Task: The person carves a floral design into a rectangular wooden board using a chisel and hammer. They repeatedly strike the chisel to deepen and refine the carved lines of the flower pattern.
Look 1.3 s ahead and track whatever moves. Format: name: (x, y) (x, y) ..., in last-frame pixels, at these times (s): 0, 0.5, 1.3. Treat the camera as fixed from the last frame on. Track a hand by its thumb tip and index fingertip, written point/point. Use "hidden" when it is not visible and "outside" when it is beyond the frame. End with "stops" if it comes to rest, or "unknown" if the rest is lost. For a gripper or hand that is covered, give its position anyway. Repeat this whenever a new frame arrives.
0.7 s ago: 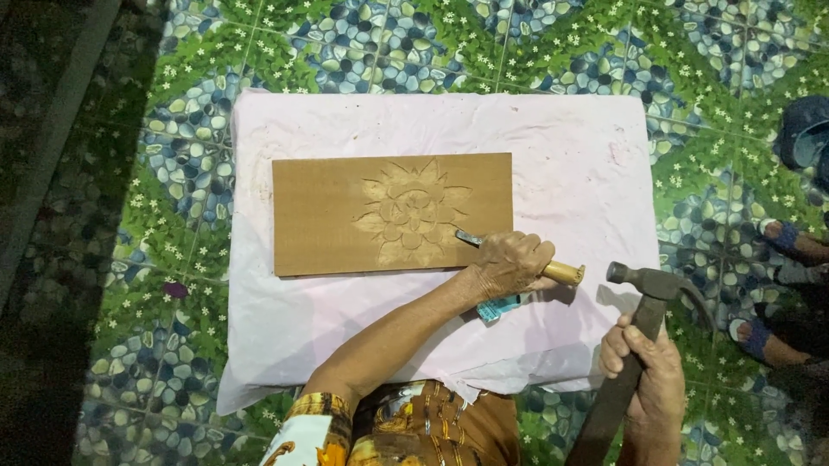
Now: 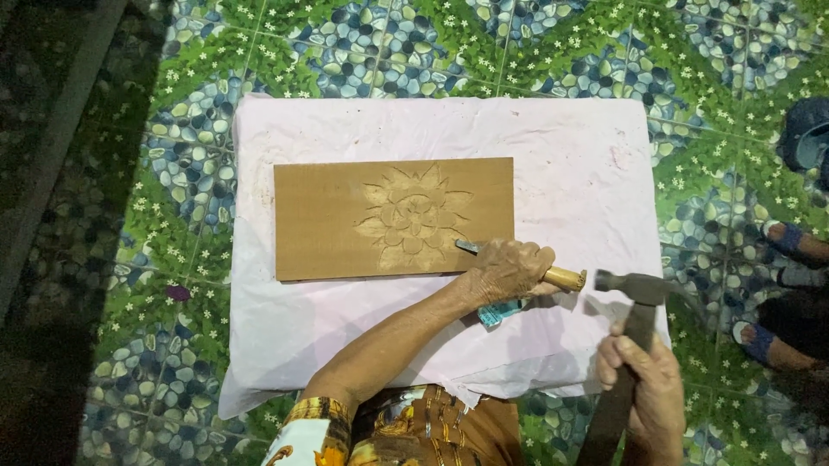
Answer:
claw hammer: (631, 352) (632, 355) (611, 355)
right hand: (623, 339)/(616, 332) (625, 340)/(617, 336) (599, 335)/(594, 330)

